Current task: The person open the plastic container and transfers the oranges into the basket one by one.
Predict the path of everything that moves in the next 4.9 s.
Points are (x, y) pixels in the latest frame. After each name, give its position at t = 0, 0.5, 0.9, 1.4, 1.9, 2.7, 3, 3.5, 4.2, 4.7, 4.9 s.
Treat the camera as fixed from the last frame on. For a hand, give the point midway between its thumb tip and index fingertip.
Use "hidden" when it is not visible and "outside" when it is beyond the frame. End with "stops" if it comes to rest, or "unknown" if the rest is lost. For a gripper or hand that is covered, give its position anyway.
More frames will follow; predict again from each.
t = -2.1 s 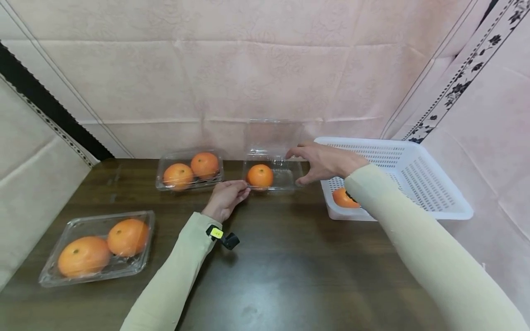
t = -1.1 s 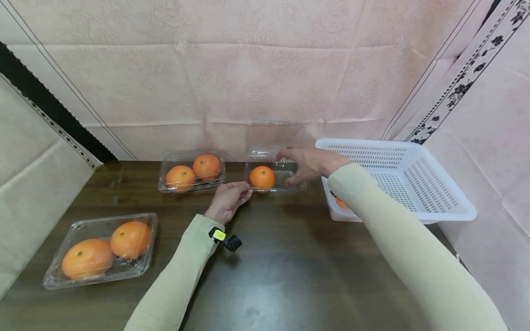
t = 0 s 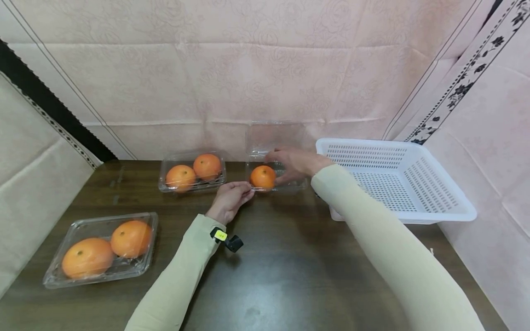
right hand: (267, 176) (259, 177) (256, 179) (254, 180) (255, 181) (257, 182) (258, 182) (257, 181) (260, 179) (263, 177) (264, 177)

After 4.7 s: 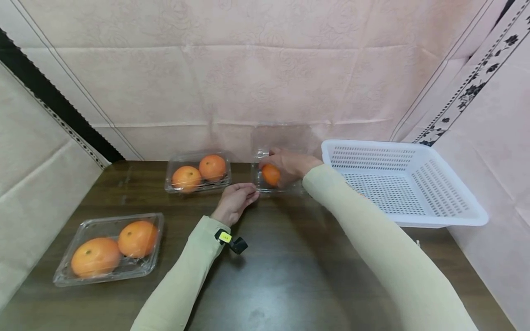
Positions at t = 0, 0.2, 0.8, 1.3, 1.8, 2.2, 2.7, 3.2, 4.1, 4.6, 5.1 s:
orange: (272, 175) (273, 175) (277, 176) (279, 180) (281, 186) (283, 187) (288, 186) (298, 184) (314, 182) (325, 182) (333, 182)
right hand: (268, 178) (269, 178) (272, 180) (275, 184) (277, 190) (277, 190) (282, 189) (292, 188) (309, 186) (320, 185) (327, 188)

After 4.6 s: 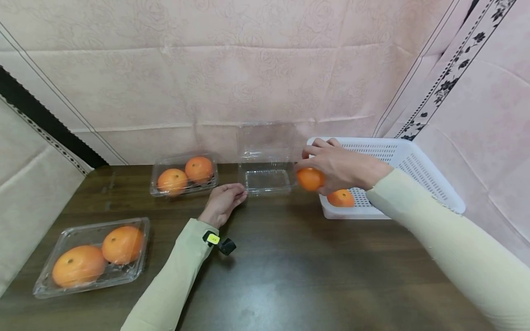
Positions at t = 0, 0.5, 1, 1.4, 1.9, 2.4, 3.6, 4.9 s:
orange: (311, 178) (319, 178) (329, 180) (338, 183) (347, 186) (359, 189) (371, 193) (364, 198)
right hand: (306, 182) (313, 184) (323, 187) (331, 189) (341, 193) (352, 196) (365, 198) (353, 202)

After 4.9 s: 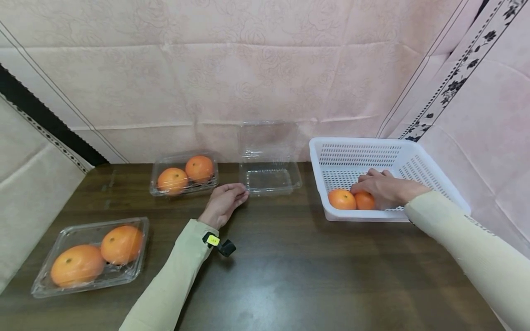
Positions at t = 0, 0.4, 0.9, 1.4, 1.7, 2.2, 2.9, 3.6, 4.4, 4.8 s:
clear clamshell container with raised lid: (269, 167) (269, 167) (269, 168) (269, 168) (270, 168) (269, 168) (274, 167) (281, 166) (287, 162) (287, 162)
left hand: (242, 187) (243, 187) (243, 187) (243, 188) (243, 187) (242, 186) (247, 184) (254, 182) (261, 177) (257, 181)
right hand: (355, 204) (356, 205) (357, 206) (356, 205) (354, 200) (346, 191) (326, 197) (323, 209) stops

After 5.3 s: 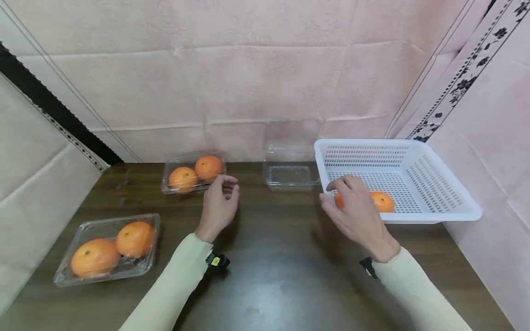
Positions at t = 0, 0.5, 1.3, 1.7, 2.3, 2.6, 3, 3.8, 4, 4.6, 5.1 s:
clear plastic container with two oranges: (195, 174) (195, 174) (195, 174) (195, 174) (195, 172) (195, 172) (198, 174) (208, 179) (211, 181) (218, 189) (221, 194)
left hand: (236, 185) (204, 186) (180, 181) (178, 179) (177, 180) (177, 181) (178, 183) (184, 191) (187, 193) (191, 199) (195, 212)
right hand: (323, 194) (294, 193) (254, 184) (239, 181) (223, 178) (219, 179) (222, 181) (232, 188) (235, 190) (244, 197) (249, 206)

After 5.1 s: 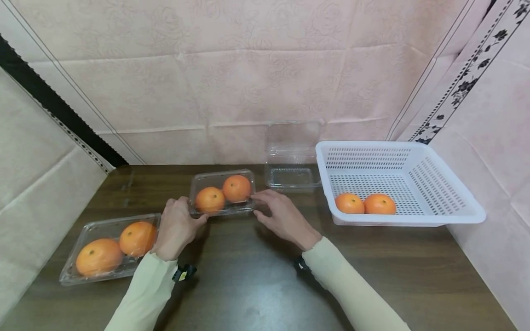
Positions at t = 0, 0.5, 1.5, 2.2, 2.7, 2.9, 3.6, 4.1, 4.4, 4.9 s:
clear plastic container with two oranges: (224, 194) (228, 201) (241, 213) (260, 216) (275, 216) stops
left hand: (198, 213) (201, 221) (212, 235) (232, 238) (246, 236) (248, 234) (253, 227) (253, 231) (252, 231) (249, 227)
right hand: (251, 207) (257, 213) (271, 226) (288, 230) (302, 230) (301, 224) stops

